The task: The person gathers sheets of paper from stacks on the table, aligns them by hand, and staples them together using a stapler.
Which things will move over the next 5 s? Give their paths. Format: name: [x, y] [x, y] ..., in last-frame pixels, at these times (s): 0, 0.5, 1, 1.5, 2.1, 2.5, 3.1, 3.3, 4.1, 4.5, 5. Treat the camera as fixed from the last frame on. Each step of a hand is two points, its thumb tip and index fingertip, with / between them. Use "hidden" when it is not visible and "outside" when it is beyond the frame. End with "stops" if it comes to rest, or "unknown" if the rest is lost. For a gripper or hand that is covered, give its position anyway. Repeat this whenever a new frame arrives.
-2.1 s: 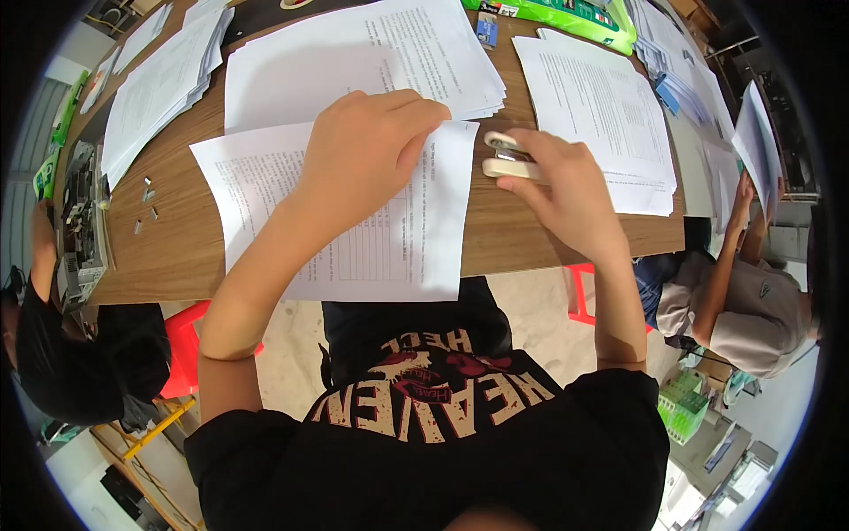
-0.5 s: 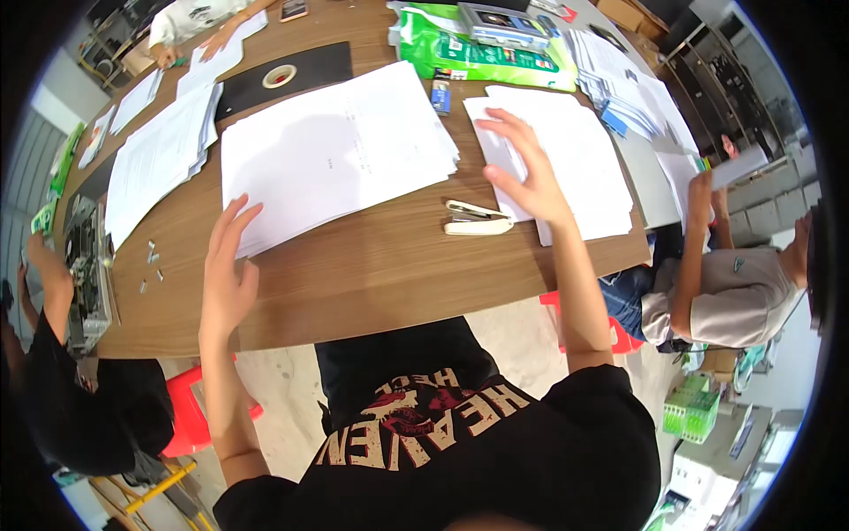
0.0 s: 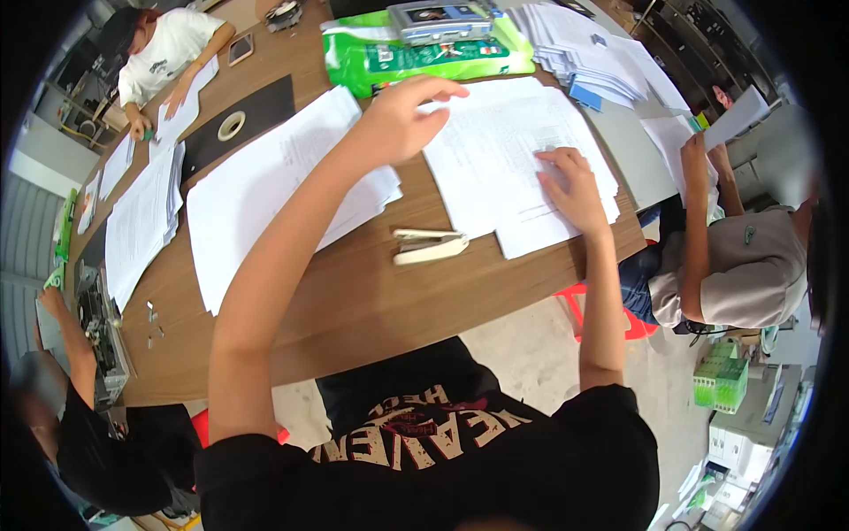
set of printed sheets: [528, 162] [531, 160] [563, 57] [246, 248] [258, 233] [255, 243] [201, 274] [190, 280] [187, 319] [242, 291] [205, 254]
left hand: [447, 116]/[463, 97] [497, 110]/[487, 89] [498, 55]/[485, 23] [247, 333]/[236, 311] [236, 323]/[243, 305] [236, 319]/[238, 299] [118, 309]/[119, 271] [98, 312]/[110, 274] [109, 345]/[95, 307] [213, 375]/[193, 331] [182, 340]/[177, 310]
right hand: [545, 177]/[544, 158] [551, 176]/[552, 157] [649, 152]/[655, 118] [323, 282]/[336, 242] [330, 291]/[333, 265] [330, 283]/[337, 246] [321, 224]/[319, 192] [322, 235]/[321, 185] [294, 250]/[339, 128] [330, 268]/[344, 191] [413, 268]/[383, 201]

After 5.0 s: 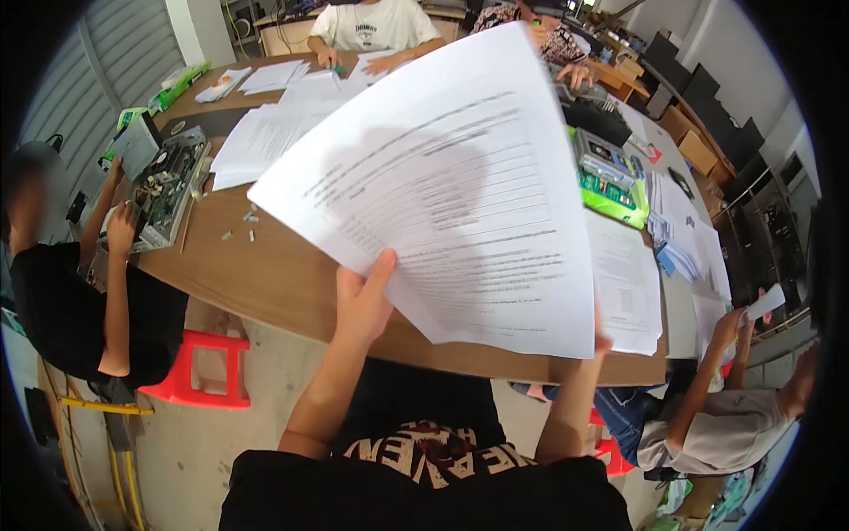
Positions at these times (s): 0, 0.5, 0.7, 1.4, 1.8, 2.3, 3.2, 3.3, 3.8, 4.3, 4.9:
set of printed sheets: [451, 212] [466, 267] [458, 285] [467, 266] [464, 254] [459, 250] [452, 251] [456, 257] [467, 257] [440, 222] [404, 296]
left hand: [394, 255]/[399, 230] [296, 292]/[367, 253] [356, 303]/[374, 274] [379, 305]/[381, 293] [384, 306]/[383, 293] [387, 295]/[388, 286] [369, 294]/[369, 283] [375, 288]/[377, 280] [387, 273]/[401, 263] [324, 247]/[339, 220] [421, 221]/[417, 215]
right hand: [589, 305]/[570, 263] [557, 314]/[566, 291] [547, 316]/[549, 304] [527, 322]/[534, 304] [519, 317]/[524, 302] [514, 312]/[516, 310] [526, 314]/[527, 309] [531, 310]/[535, 302] [555, 317]/[560, 295] [494, 328]/[507, 307] [541, 322]/[563, 292]

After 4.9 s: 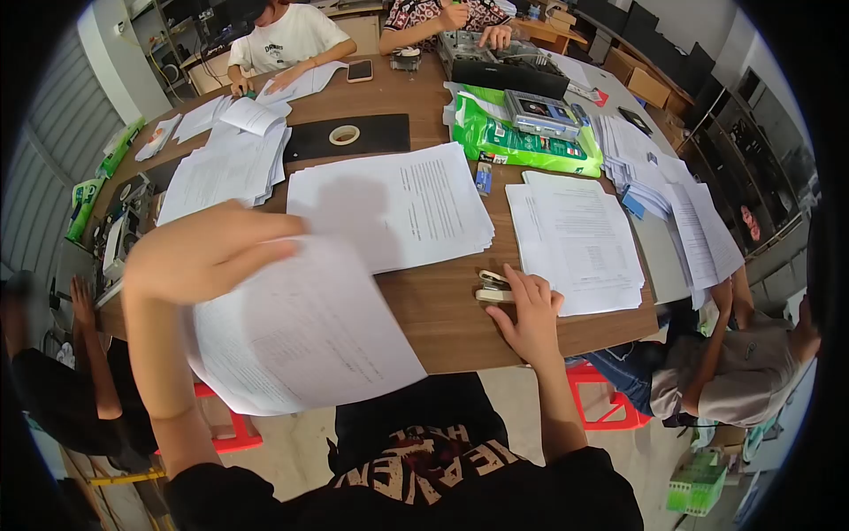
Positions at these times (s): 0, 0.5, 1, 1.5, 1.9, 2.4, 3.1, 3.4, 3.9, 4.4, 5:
cream stapler: [500, 288] [511, 271] [502, 280] [511, 290] stops
set of printed sheets: [299, 332] [392, 321] [389, 321] [388, 316] [384, 288] [390, 301] [380, 314] [370, 312] [378, 305] [368, 283] [371, 250]
left hand: [291, 254]/[298, 244] [443, 275]/[438, 267] [439, 273]/[436, 269] [422, 267]/[420, 251] [224, 321]/[260, 255] [296, 327]/[297, 310] [284, 327]/[282, 304] [280, 326]/[284, 310] [251, 345]/[273, 310] [322, 321]/[309, 295] [295, 308]/[285, 259]
right hand: [496, 307]/[512, 270] [511, 289]/[516, 255] [501, 294]/[508, 266] [453, 315]/[451, 292] [483, 282]/[480, 274] [487, 301]/[487, 283] [481, 306]/[479, 285] [462, 314]/[456, 295] [471, 302]/[464, 288] [460, 303]/[455, 288] [472, 323]/[470, 253]

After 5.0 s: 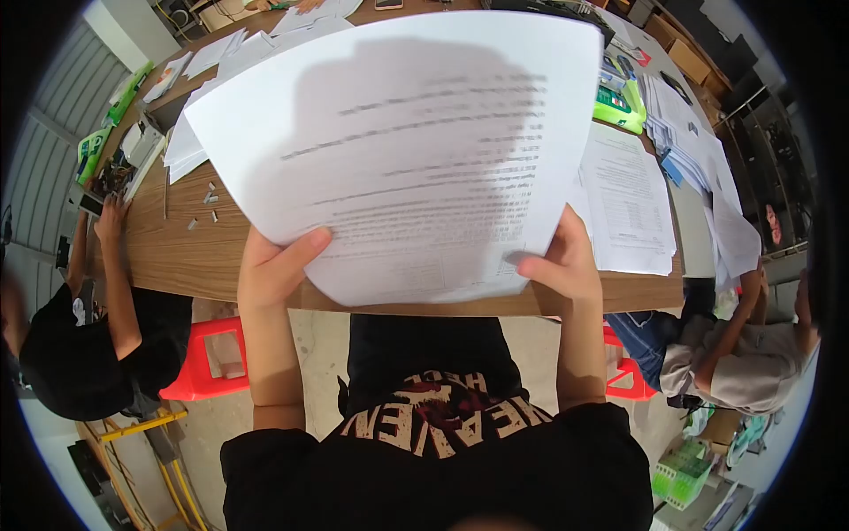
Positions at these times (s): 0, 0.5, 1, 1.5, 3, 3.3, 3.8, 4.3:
cream stapler: [556, 232] [556, 232] [556, 232] [556, 232] [556, 232] [556, 232] [542, 232] [506, 209]
set of printed sheets: [411, 166] [426, 166] [433, 161] [418, 165] [373, 243] [374, 245] [373, 250] [379, 256]
left hand: [314, 234]/[305, 176] [376, 246]/[366, 204] [388, 251]/[389, 224] [377, 258]/[373, 238] [406, 228]/[422, 212] [444, 184]/[452, 178] [439, 185]/[451, 181] [447, 194]/[462, 186]
right hand: [524, 263]/[524, 183] [491, 227]/[497, 209] [499, 240]/[506, 217] [491, 228]/[501, 211] [477, 208]/[476, 204] [482, 211]/[482, 207] [536, 246]/[553, 212] [505, 226]/[515, 197]

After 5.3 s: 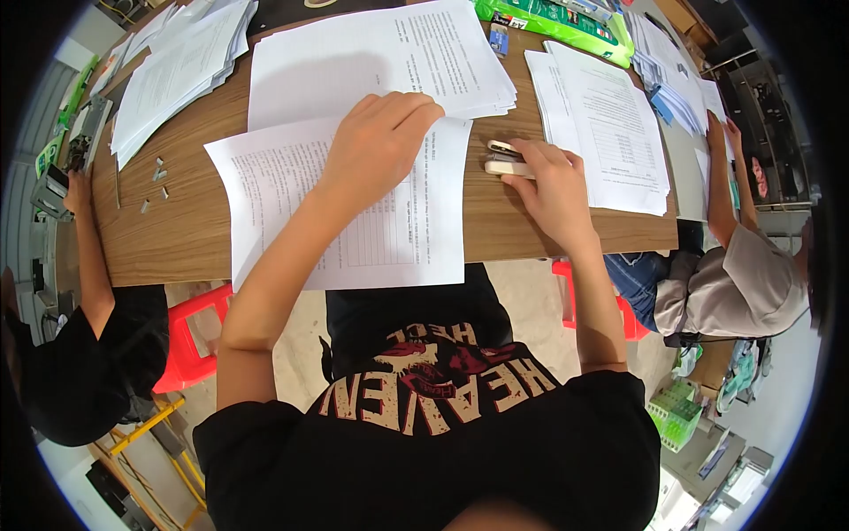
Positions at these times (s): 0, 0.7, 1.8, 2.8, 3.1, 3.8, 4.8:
cream stapler: [513, 161] [537, 165] stops
set of printed sheets: [345, 206] [369, 151] [375, 55] stops
set of printed sheets: [610, 126] [610, 126] [610, 126] [649, 128] [681, 109] [401, 83] [294, 172]
left hand: [417, 127]/[432, 116] [208, 114]/[207, 95] [526, 83]/[535, 80] [643, 104]/[638, 96] [681, 76]/[669, 50] [350, 184]/[347, 166] [312, 254]/[297, 227]
right hand: [510, 177]/[516, 144] [533, 55]/[529, 60] [641, 166]/[641, 152] [669, 155]/[685, 138] [710, 187]/[708, 148] [478, 172]/[469, 160] [459, 159]/[450, 150]

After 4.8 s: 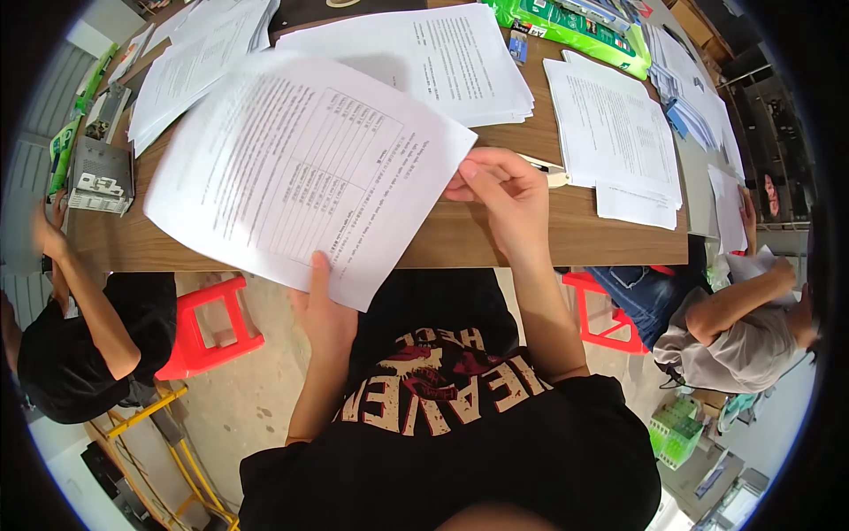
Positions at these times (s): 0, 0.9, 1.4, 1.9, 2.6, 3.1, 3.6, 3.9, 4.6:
set of printed sheets: [305, 173] [354, 179] [372, 160] [382, 169] [362, 123] [370, 143] [379, 173] [399, 193] [434, 197]
left hand: [319, 254]/[306, 227] [166, 274]/[214, 209] [272, 210]/[279, 186] [252, 219]/[254, 199] [271, 223]/[277, 212] [264, 216]/[263, 202] [261, 225]/[259, 203] [249, 195]/[224, 162] [501, 135]/[494, 135]
right hand: [469, 167]/[461, 158] [531, 116]/[532, 99] [561, 97]/[563, 86] [510, 171]/[503, 130] [470, 186]/[473, 174] [483, 179]/[484, 150] [519, 169]/[510, 156] [506, 191]/[496, 178] [517, 190]/[543, 133]

